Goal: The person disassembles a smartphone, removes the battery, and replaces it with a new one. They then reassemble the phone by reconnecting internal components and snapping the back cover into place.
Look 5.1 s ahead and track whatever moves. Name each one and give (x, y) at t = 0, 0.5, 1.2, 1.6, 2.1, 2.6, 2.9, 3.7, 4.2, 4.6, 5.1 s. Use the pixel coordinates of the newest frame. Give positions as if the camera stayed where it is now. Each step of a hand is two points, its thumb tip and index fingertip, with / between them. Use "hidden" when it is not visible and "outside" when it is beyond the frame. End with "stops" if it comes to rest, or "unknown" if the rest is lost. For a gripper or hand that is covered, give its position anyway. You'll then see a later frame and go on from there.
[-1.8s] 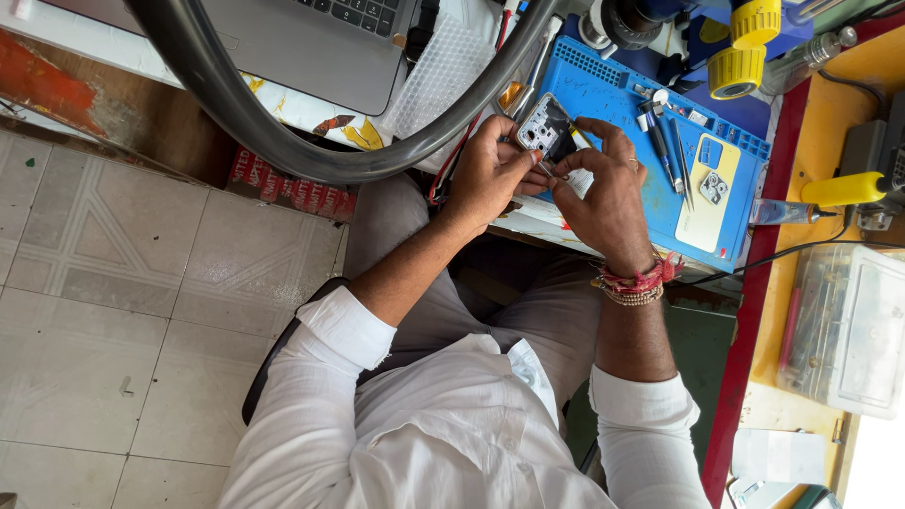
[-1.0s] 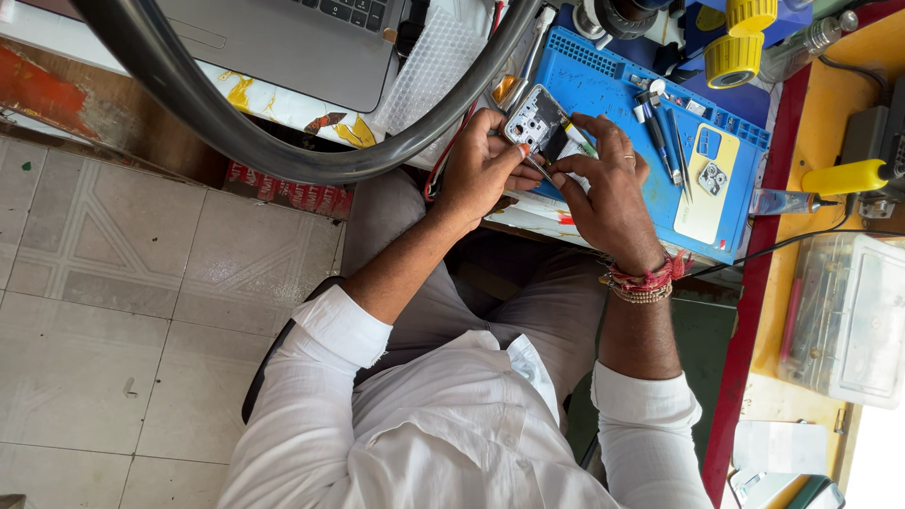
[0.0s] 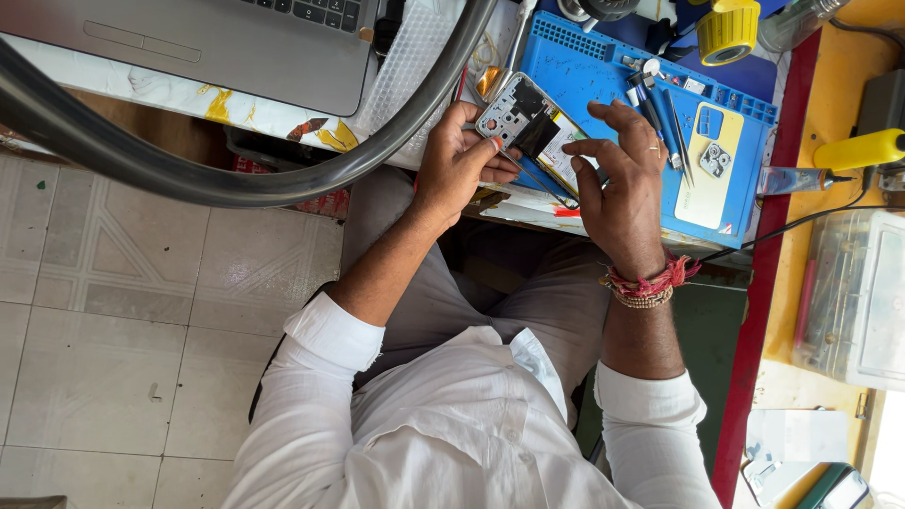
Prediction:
silver phone midframe: (542, 139) (543, 140) (545, 132) (527, 101) (527, 104) (569, 139) (573, 145) (578, 154) stops
left hand: (494, 136)/(494, 120) (494, 136)/(494, 122) (497, 134)/(495, 117) (469, 112)/(463, 101) (470, 112)/(463, 102) (513, 143)/(511, 121) (517, 148)/(518, 126) (518, 155)/(519, 136) stops
right hand: (574, 163)/(570, 153) (599, 156)/(601, 147) (532, 179)/(542, 152) (537, 181)/(542, 178) (514, 171)/(520, 171) (554, 168)/(562, 163) (552, 169)/(559, 164) (558, 174)/(556, 159) (559, 178)/(549, 164) (555, 180)/(553, 167) (549, 177)/(559, 168)

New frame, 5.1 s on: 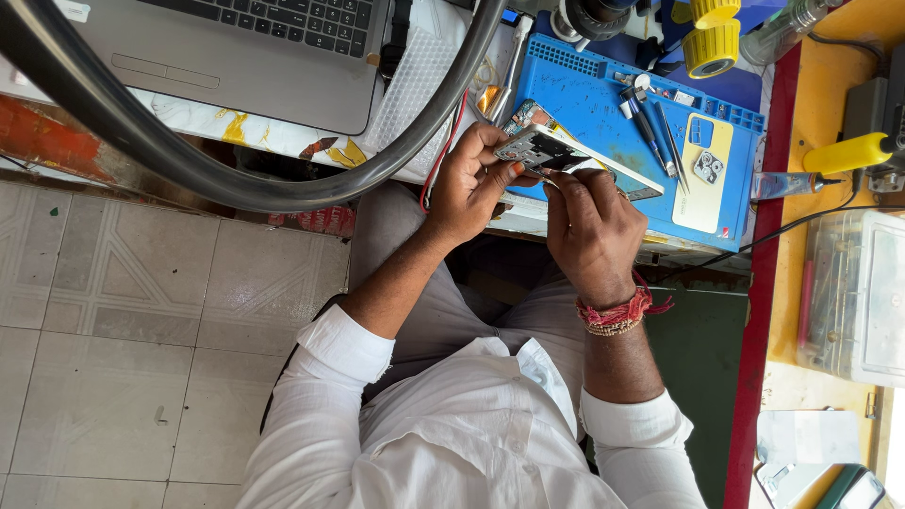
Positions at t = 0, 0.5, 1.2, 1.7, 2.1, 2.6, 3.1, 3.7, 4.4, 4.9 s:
silver phone midframe: (575, 161) (576, 154) (546, 152) (556, 156) (552, 159) (561, 166) (556, 154) (551, 157) (557, 152) (553, 149)
left hand: (518, 164)/(514, 149) (518, 166)/(510, 150) (531, 168)/(526, 153) (550, 190)/(550, 183) (543, 177)/(545, 173) (548, 180)/(548, 179) (539, 178)/(537, 152) (536, 181)/(525, 149) (509, 168)/(506, 122) (503, 160)/(503, 127)
right hand: (547, 185)/(557, 175) (545, 182)/(556, 178) (547, 191)/(550, 191) (559, 192)/(555, 196) (567, 190)/(574, 169) (562, 196)/(584, 161) (557, 194)/(587, 172) (552, 196)/(578, 178) (558, 188)/(569, 173) (548, 183)/(557, 171)

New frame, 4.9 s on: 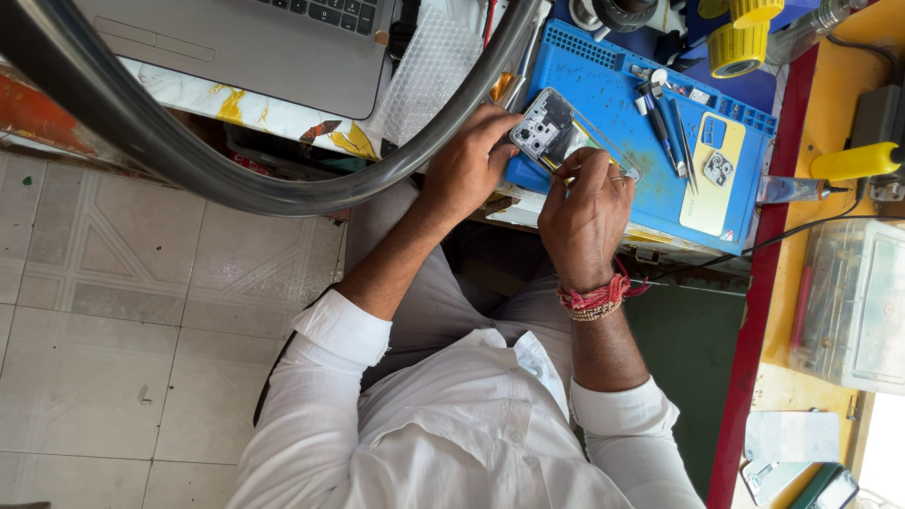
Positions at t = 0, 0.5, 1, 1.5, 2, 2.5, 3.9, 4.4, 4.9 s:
silver phone midframe: (570, 143) (579, 142) (572, 144) (566, 143) (569, 148) (563, 154) (557, 164) (556, 183) (556, 206)
smartphone body with battery and screen: (573, 144) (573, 144) (573, 144) (573, 144) (569, 147) (576, 149) (581, 159) (587, 178) (586, 202)
left hand: (517, 151)/(518, 117) (525, 155)/(532, 112) (523, 142)/(529, 117) (532, 150)/(525, 122) (532, 151)/(526, 129) (526, 156)/(520, 129) (537, 98)/(526, 118) (532, 115)/(527, 123) (563, 137)/(556, 139)
right hand: (561, 177)/(573, 166) (561, 173)/(566, 172) (555, 173)/(560, 176) (556, 173)/(566, 176) (574, 192)/(605, 173) (574, 214)/(612, 176) (561, 228)/(614, 169) (614, 195)/(618, 175) (589, 201)/(575, 205)

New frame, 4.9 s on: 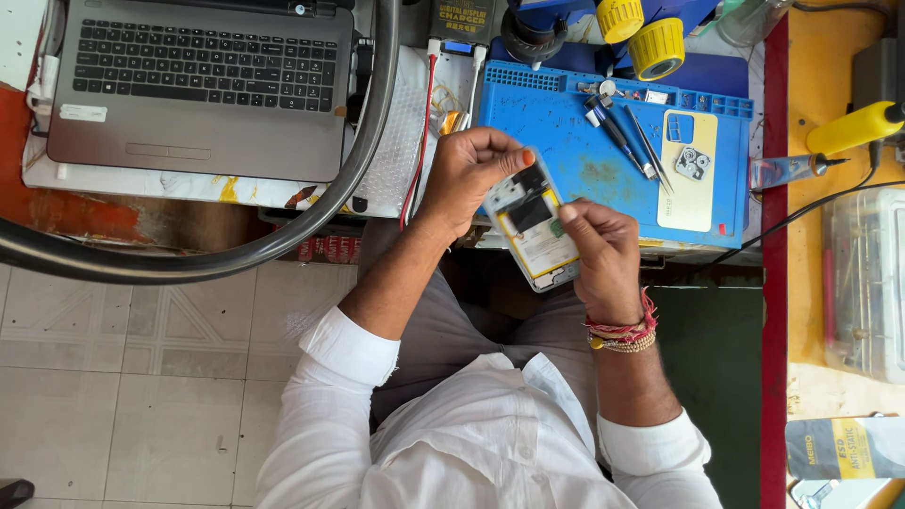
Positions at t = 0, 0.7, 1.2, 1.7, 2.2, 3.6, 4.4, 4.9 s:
silver phone midframe: (532, 221) (554, 144) (553, 173) (547, 181) (538, 175) (573, 191) (596, 205) (595, 191)
smartphone body with battery and screen: (532, 221) (554, 148) (552, 170) (546, 177) (538, 170) (578, 185) (603, 199) (602, 188)
left hand: (523, 155)/(519, 158) (527, 129)/(534, 112) (527, 165)/(537, 149) (530, 170)/(537, 165) (529, 181)/(528, 159) (548, 175)/(544, 162) (596, 211)/(594, 194) (596, 187)/(594, 182)
right hand: (564, 210)/(553, 216) (572, 156)/(583, 142) (550, 171)/(566, 165) (540, 186)/(550, 159) (538, 190)/(556, 154) (579, 203)/(610, 182) (609, 216)/(625, 197) (603, 208)/(619, 184)

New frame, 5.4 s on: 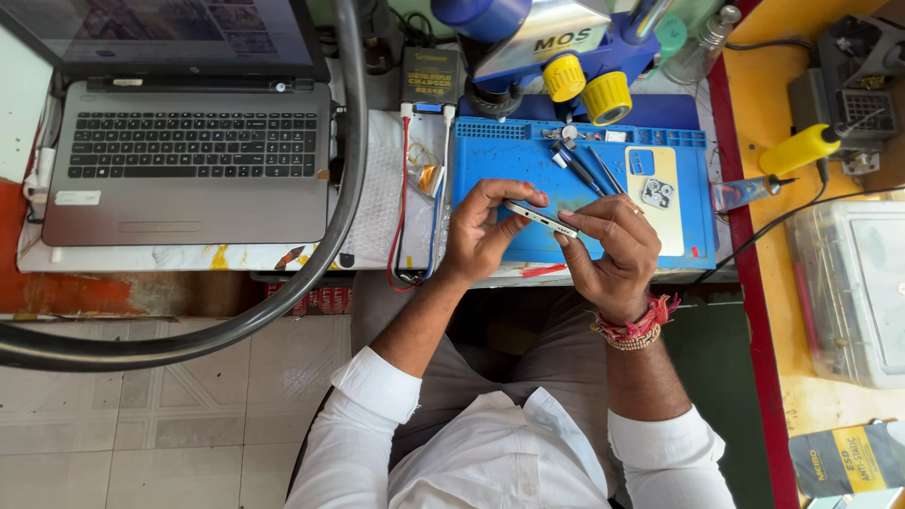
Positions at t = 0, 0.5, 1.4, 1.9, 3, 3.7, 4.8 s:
silver phone midframe: (540, 219) (512, 224) (493, 210) (503, 224) (499, 231) (502, 225) (509, 234)
smartphone body with battery and screen: (540, 218) (512, 223) (493, 209) (505, 219) (502, 225) (508, 221) (511, 228)
left hand: (533, 222)/(527, 197) (526, 245)/(511, 208) (462, 195)/(471, 160) (490, 216)/(489, 194) (497, 228)/(493, 211) (510, 236)/(495, 216) (493, 227)/(479, 208)
right hand: (554, 228)/(567, 213) (522, 248)/(534, 223) (519, 230)/(521, 216) (517, 230)/(522, 220) (515, 243)/(520, 222) (526, 238)/(528, 226) (552, 256)/(554, 242)

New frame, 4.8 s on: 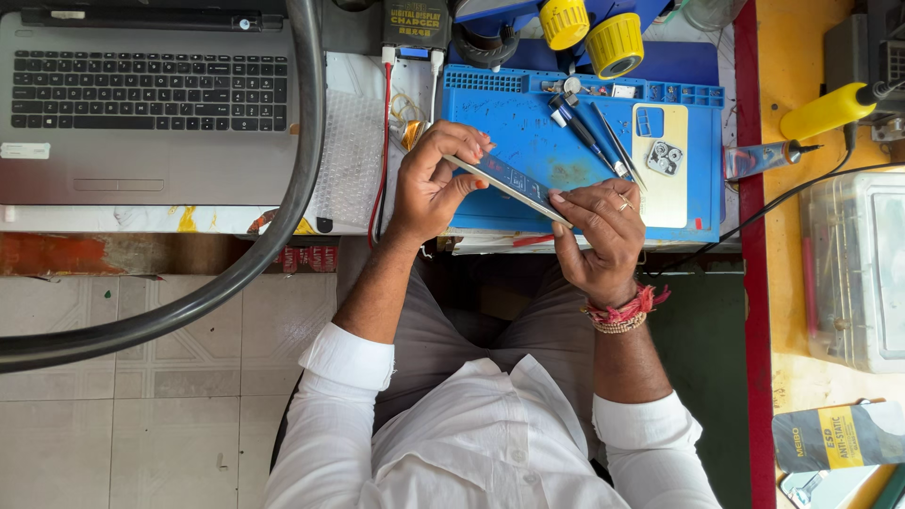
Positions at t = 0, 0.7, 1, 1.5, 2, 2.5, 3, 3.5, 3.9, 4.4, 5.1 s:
silver phone midframe: (506, 191) (506, 184) (517, 196) (500, 202) (525, 190) (520, 197) (525, 206) (508, 204) stops
smartphone body with battery and screen: (509, 184) (509, 176) (520, 180) (504, 192) (526, 183) (522, 190) (526, 197) (512, 196) stops
left hand: (489, 182)/(475, 161) (475, 162)/(465, 116) (519, 227)/(515, 198) (488, 217)/(481, 201) (485, 180)/(485, 164) (479, 199)/(484, 186) (467, 194)/(477, 181) (448, 178)/(453, 176) (453, 177)/(457, 174) (447, 174)/(454, 171) (496, 208)/(493, 197)
right hand: (552, 216)/(555, 200) (545, 205)/(550, 205) (527, 205)/(533, 200) (521, 213)/(542, 203) (554, 194)/(567, 198) (550, 200)/(562, 205) (536, 211)/(564, 206) (534, 229)/(556, 219) (540, 238)/(552, 218) (539, 238)/(548, 223) (543, 218)/(543, 202)

